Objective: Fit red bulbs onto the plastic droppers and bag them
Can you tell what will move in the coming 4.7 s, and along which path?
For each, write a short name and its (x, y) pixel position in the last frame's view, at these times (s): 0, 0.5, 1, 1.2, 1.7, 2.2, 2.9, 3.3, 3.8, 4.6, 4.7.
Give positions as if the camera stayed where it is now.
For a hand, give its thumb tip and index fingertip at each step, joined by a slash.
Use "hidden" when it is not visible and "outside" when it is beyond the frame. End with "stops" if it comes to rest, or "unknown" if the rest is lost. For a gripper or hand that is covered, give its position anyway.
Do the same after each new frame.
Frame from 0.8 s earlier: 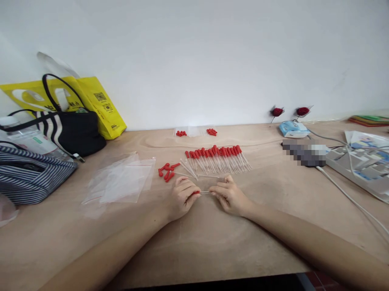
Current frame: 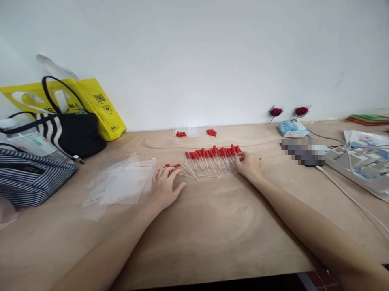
red rubber bulb: (176, 166) (176, 166) (175, 164) (176, 160) (195, 186) (194, 188) (197, 192) (196, 195) (205, 154) hidden hidden
clear dropper tube: (209, 176) (209, 176) (209, 177) (210, 172) (208, 186) (207, 189) (206, 192) (205, 196) hidden hidden hidden
left hand: (183, 182)/(182, 172) (176, 173)/(174, 168) (176, 162)/(174, 164) (178, 163)/(178, 163) (197, 188)/(200, 186) (199, 189)/(199, 190) (199, 191)/(200, 194) (195, 192)/(199, 194) (172, 178)/(171, 169) (171, 179)/(169, 179) (171, 178)/(169, 178)
right hand: (238, 157)/(238, 157) (215, 171)/(217, 171) (209, 176)/(213, 177) (215, 173)/(217, 175) (214, 189)/(208, 187) (212, 193)/(206, 191) (208, 192)/(205, 194) (206, 198)/(205, 198) (205, 160)/(205, 159) (188, 167)/(190, 168) (188, 168)/(190, 168)

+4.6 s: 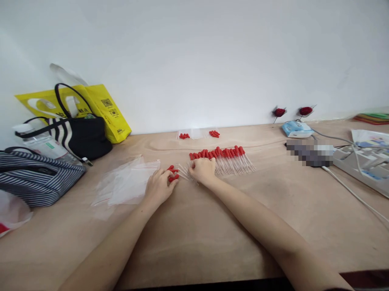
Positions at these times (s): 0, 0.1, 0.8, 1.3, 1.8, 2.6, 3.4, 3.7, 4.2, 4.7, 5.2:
red rubber bulb: (174, 177) (174, 177) (182, 174) (184, 175) (200, 185) (198, 188) (198, 188) (200, 186) (203, 194) stops
clear dropper tube: (193, 173) (193, 173) (205, 167) (206, 167) (221, 183) (217, 191) (213, 190) (214, 189) (213, 194) stops
left hand: (176, 180)/(173, 179) (176, 179)/(174, 179) (182, 175)/(181, 176) (185, 177)/(184, 177) (200, 187)/(202, 185) (200, 191)/(195, 191) (203, 188)/(205, 187) (203, 188)/(205, 185) (205, 193)/(207, 197) stops
right hand: (193, 168)/(195, 169) (192, 168)/(194, 169) (207, 168)/(208, 170) (207, 169)/(208, 171) (227, 187)/(218, 182) (221, 194)/(214, 192) (218, 195)/(210, 191) (219, 195)/(211, 191) (223, 194)/(212, 195) (215, 196)/(211, 198) (217, 194)/(211, 195)

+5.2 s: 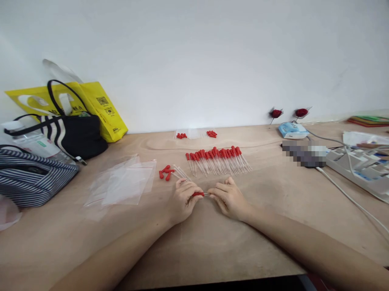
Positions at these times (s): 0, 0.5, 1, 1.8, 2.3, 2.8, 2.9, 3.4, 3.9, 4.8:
red rubber bulb: (198, 194) (198, 193) (195, 190) (196, 192) (194, 165) (188, 156) (188, 156) (188, 156) hidden hidden
clear dropper tube: (209, 194) (209, 192) (209, 192) (208, 192) (203, 174) hidden hidden hidden hidden hidden
red rubber bulb: (168, 177) (168, 177) (168, 177) (168, 177) (168, 177) (168, 177) (168, 177) (167, 175) (180, 179) (201, 184)
clear dropper tube: hidden hidden hidden hidden hidden hidden hidden (177, 177) (192, 173) (213, 186)
left hand: (201, 194)/(202, 197) (201, 193)/(199, 195) (199, 192)/(199, 192) (199, 193)/(200, 192) (181, 180)/(179, 169) (173, 180)/(169, 173) (171, 179)/(167, 176) (168, 176)/(164, 179) (180, 181)/(180, 181) (204, 186)/(206, 184)
right hand: (212, 195)/(207, 195) (213, 195)/(207, 194) (212, 197)/(209, 194) (211, 194)/(208, 194) (203, 176)/(202, 172) (189, 162)/(191, 162) (189, 162)/(191, 162) (178, 179)/(182, 179) (198, 176)/(199, 177) (218, 189)/(212, 186)

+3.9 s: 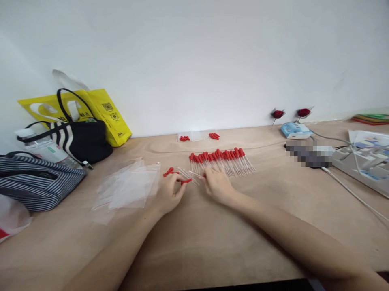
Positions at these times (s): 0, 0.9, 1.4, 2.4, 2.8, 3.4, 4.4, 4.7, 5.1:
red rubber bulb: (186, 181) (206, 186) (206, 189) (212, 195) (210, 182) (216, 157) hidden hidden hidden
clear dropper tube: (197, 175) (219, 188) (217, 192) (219, 197) (219, 190) hidden hidden hidden hidden
red rubber bulb: (175, 173) (175, 173) (175, 173) (175, 173) (175, 173) (175, 173) (182, 175) (192, 181) (202, 189)
clear dropper tube: hidden hidden hidden hidden hidden hidden (191, 172) (215, 186) (217, 187)
left hand: (185, 183)/(185, 183) (209, 188)/(211, 185) (209, 190)/(210, 192) (213, 196)/(214, 199) (202, 188)/(205, 180) (173, 175)/(172, 172) (183, 177)/(184, 175) (191, 183)/(195, 179) (205, 190)/(207, 187)
right hand: (203, 178)/(204, 180) (224, 191)/(218, 188) (223, 196)/(214, 192) (221, 195)/(217, 199) (221, 190)/(219, 191) (212, 160)/(214, 161) (196, 176)/(200, 181) (224, 188)/(227, 190) (222, 194)/(224, 188)

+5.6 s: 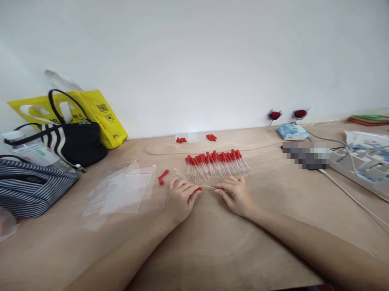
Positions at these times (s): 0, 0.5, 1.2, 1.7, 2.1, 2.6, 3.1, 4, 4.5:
red rubber bulb: (198, 189) (198, 194) (202, 197) (197, 181) (180, 152) (182, 157) stops
clear dropper tube: (210, 188) (209, 194) (211, 197) (208, 187) (184, 166) (185, 169) stops
red rubber bulb: (165, 173) (165, 173) (165, 173) (165, 173) (165, 173) (165, 172) (166, 171) (192, 182) (198, 194)
clear dropper tube: hidden hidden hidden (184, 175) (184, 175) (184, 175) (182, 177) (208, 192) (215, 197)
left hand: (199, 190)/(201, 189) (200, 193)/(202, 195) (203, 198)/(205, 199) (203, 182)/(199, 182) (187, 154)/(184, 153) (187, 157)/(185, 157) (167, 170)/(164, 170) (189, 184)/(188, 181) (200, 197)/(202, 196)
right hand: (217, 190)/(213, 188) (215, 196)/(209, 196) (213, 196)/(210, 201) (211, 191)/(208, 193) (219, 187)/(218, 185) (219, 187)/(217, 187) (186, 185)/(192, 185) (217, 189)/(222, 189) (220, 197)/(223, 194)

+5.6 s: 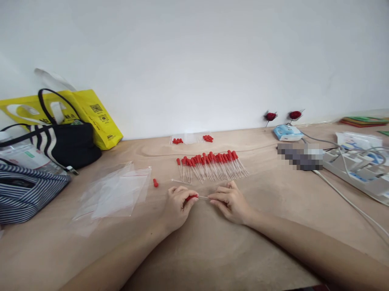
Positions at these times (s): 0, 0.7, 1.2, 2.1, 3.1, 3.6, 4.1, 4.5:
red rubber bulb: (193, 197) (198, 203) (185, 182) (179, 159) stops
clear dropper tube: (205, 197) (208, 203) (198, 193) (180, 171) stops
red rubber bulb: (156, 183) (156, 183) (156, 183) (156, 183) (193, 192) (197, 194) (197, 189) (195, 194)
clear dropper tube: (181, 182) (181, 182) (181, 182) (181, 182) (212, 186) (215, 189) (209, 190) (208, 196)
left hand: (197, 197)/(199, 198) (200, 204)/(203, 206) (190, 184)/(184, 179) (179, 161)/(176, 158) (194, 193)/(196, 194) (198, 195)/(201, 195) (197, 192)/(202, 189) (199, 194)/(201, 195)
right hand: (212, 201)/(206, 201) (212, 202)/(208, 206) (205, 205)/(202, 202) (216, 192)/(213, 193) (218, 186)/(218, 187) (221, 191)/(218, 192) (213, 196)/(213, 199) (212, 200)/(209, 202)

